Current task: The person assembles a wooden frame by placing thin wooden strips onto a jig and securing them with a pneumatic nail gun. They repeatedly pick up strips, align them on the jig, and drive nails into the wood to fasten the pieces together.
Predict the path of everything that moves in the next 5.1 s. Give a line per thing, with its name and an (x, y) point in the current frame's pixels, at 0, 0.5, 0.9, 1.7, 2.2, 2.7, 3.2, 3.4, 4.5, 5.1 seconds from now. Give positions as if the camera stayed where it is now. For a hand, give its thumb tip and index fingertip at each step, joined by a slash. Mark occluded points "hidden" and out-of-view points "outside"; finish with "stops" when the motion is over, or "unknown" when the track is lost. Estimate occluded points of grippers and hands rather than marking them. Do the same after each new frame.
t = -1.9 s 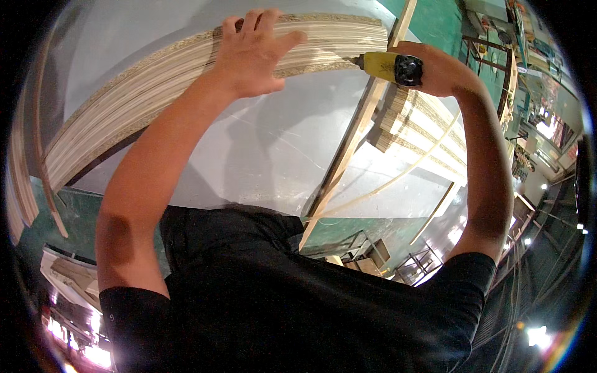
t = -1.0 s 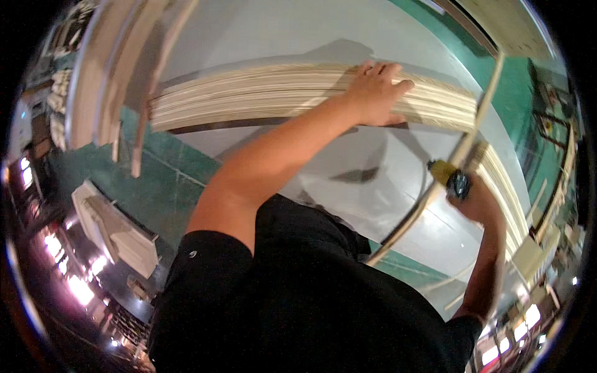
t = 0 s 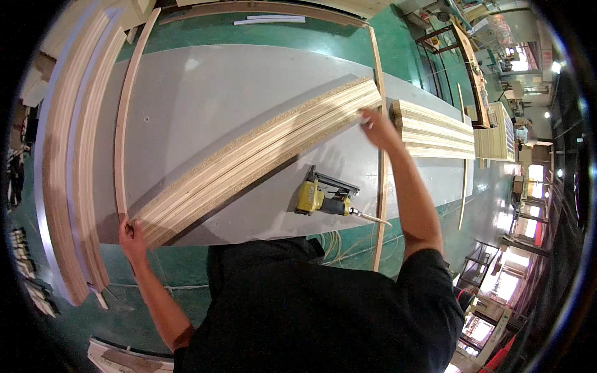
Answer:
bundle of wooden strips: (261, 151) (267, 148) (261, 151) (253, 156) (249, 155) (251, 155) (242, 157) (238, 163) (194, 193) (194, 198)
yellow pneumatic nail gun: (322, 196) (322, 196) (322, 196) (322, 196) (322, 196) (322, 196) (322, 196) (317, 193) (228, 206) (159, 199)
left hand: (135, 221)/(126, 215) (128, 232)/(120, 226) (130, 229)/(122, 222) (132, 226)/(127, 223) (135, 223)/(130, 219) (133, 222)/(130, 218) (135, 223)/(129, 218) (168, 228)/(137, 193) (179, 228)/(160, 189) (181, 226)/(161, 188)
right hand: (362, 126)/(358, 113) (365, 79)/(362, 74) (366, 79)/(365, 74) (367, 77)/(362, 74) (368, 75)/(365, 73) (366, 75)/(364, 73) (357, 104)/(360, 87) (332, 203)/(338, 168) (262, 206)/(249, 186) (187, 193)/(177, 181)

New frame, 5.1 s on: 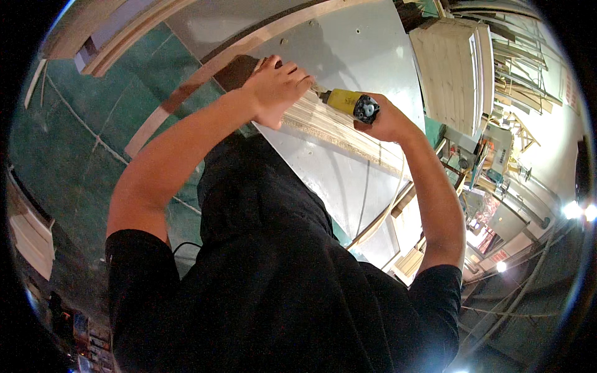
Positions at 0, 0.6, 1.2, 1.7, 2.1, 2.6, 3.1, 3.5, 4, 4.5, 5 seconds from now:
bundle of wooden strips: (331, 123) (332, 126) (329, 116) (358, 138) (354, 137) (348, 134) (347, 132) (365, 140) (377, 148) stops
yellow pneumatic nail gun: (352, 104) (349, 103) (364, 125) (402, 155) (393, 139) (396, 140) (393, 140) (413, 163) (423, 175) (426, 171) (427, 171)
left hand: (274, 120)/(309, 79) (274, 120)/(309, 78) (273, 117)/(306, 76) (337, 152)/(373, 122) (343, 151)/(372, 126) (345, 152)/(371, 127) (347, 150)/(373, 125) (346, 153)/(373, 121) (377, 168)/(400, 152) stops
right hand: (357, 124)/(351, 104) (354, 128)/(346, 97) (370, 146)/(365, 126) (401, 171)/(401, 154) (395, 157)/(396, 138) (396, 159)/(396, 137) (397, 158)/(392, 135) (415, 180)/(414, 165) (425, 184)/(423, 169) stops

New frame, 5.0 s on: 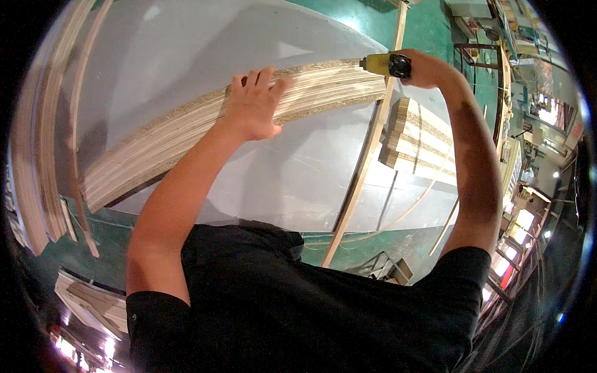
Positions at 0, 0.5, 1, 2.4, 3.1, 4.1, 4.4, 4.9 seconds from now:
bundle of wooden strips: (238, 109) (235, 108) (260, 92) (211, 155) (186, 147) (140, 177) (127, 188) (120, 184)
yellow pneumatic nail gun: (386, 64) (352, 197) (325, 215) (323, 225) (319, 204) (191, 233) (155, 231) (120, 216)
left hand: (275, 125)/(288, 80) (210, 150)/(225, 96) (189, 143)/(208, 98) (203, 182)/(218, 141) (221, 161)/(224, 114) (125, 211)/(97, 200) (118, 213)/(88, 188) (118, 211)/(99, 179)
right hand: (403, 80)/(386, 59) (358, 211)/(350, 186) (335, 231)/(328, 206) (321, 240)/(317, 219) (314, 222)/(319, 193) (197, 256)/(190, 226) (163, 242)/(153, 226) (130, 224)/(118, 212)

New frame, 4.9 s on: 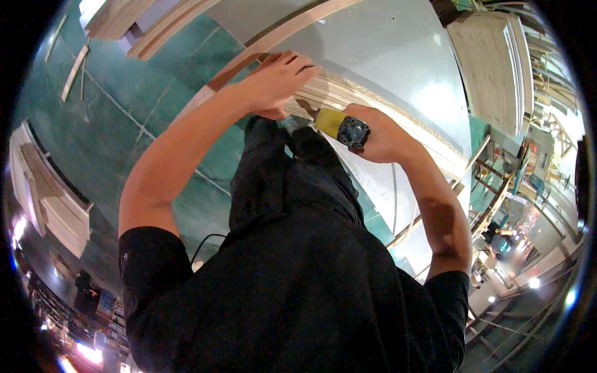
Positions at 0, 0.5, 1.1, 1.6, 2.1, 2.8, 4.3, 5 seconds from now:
bundle of wooden strips: (359, 104) (362, 102) (362, 103) (362, 104) (356, 108) (349, 111) (392, 129) (391, 126)
yellow pneumatic nail gun: (340, 127) (349, 129) (351, 130) (351, 130) (367, 111) (363, 90) (421, 163) (421, 160)
left hand: (280, 109)/(318, 67) (284, 106)/(320, 69) (282, 109)/(320, 68) (282, 109)/(320, 67) (283, 110)/(321, 66) (284, 108)/(319, 74) (376, 141)/(412, 118) (380, 142)/(407, 118)
right hand: (350, 144)/(345, 123) (356, 146)/(346, 120) (359, 147)/(349, 121) (360, 149)/(350, 122) (372, 129)/(369, 111) (369, 111)/(363, 90) (424, 172)/(424, 158) (423, 174)/(421, 155)

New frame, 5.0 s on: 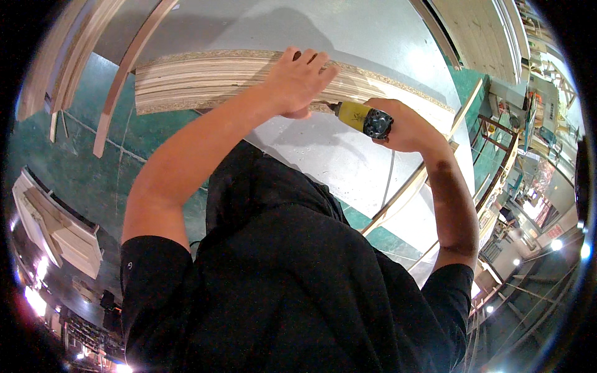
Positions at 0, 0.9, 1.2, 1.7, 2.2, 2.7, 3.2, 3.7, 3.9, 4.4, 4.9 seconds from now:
bundle of wooden strips: (312, 84) (311, 83) (308, 85) (306, 85) (305, 84) (305, 83) (337, 91) (364, 97) (358, 108) (360, 106) (362, 104)
yellow pneumatic nail gun: (364, 118) (362, 122) (374, 83) (370, 78) (370, 81) (370, 81) (426, 158) (443, 166) (441, 166) (437, 159) (438, 160)
left hand: (304, 108)/(332, 68) (306, 108)/(328, 72) (308, 109)/(324, 75) (306, 111)/(319, 79) (306, 110)/(320, 80) (307, 107)/(322, 79) (311, 113)/(336, 71) (390, 127)/(419, 105) (382, 133)/(412, 119) unknown
right hand: (372, 137)/(363, 111) (373, 133)/(364, 111) (381, 110)/(371, 79) (380, 101)/(370, 73) (382, 103)/(367, 71) (382, 105)/(367, 74) (434, 169)/(431, 157) (448, 172)/(446, 161) (445, 171)/(443, 159) (440, 172)/(439, 151) (441, 169)/(440, 156)

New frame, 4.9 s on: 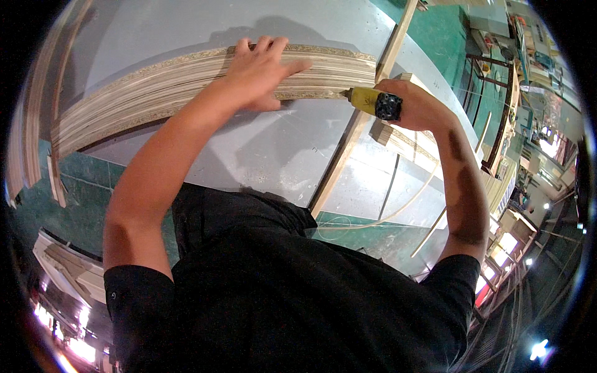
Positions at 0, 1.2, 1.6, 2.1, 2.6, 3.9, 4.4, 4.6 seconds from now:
bundle of wooden strips: (219, 77) (223, 80) (223, 80) (221, 81) (219, 82) (214, 73) (214, 118) (312, 149)
yellow pneumatic nail gun: (375, 103) (375, 103) (375, 103) (384, 68) (382, 61) (256, 256) (226, 262) (228, 242)
left hand: (276, 101)/(310, 64) (317, 98)/(341, 62) (317, 97)/(340, 61) (316, 98)/(334, 61) (317, 99)/(333, 61) (122, 127)/(129, 78) (122, 203)/(111, 162) (174, 226)/(171, 192)
right hand: (385, 114)/(377, 96) (386, 118)/(374, 93) (386, 118)/(374, 94) (392, 90)/(382, 59) (394, 80)/(381, 57) (247, 264)/(249, 264) (220, 253)/(219, 258) (223, 245)/(223, 247)

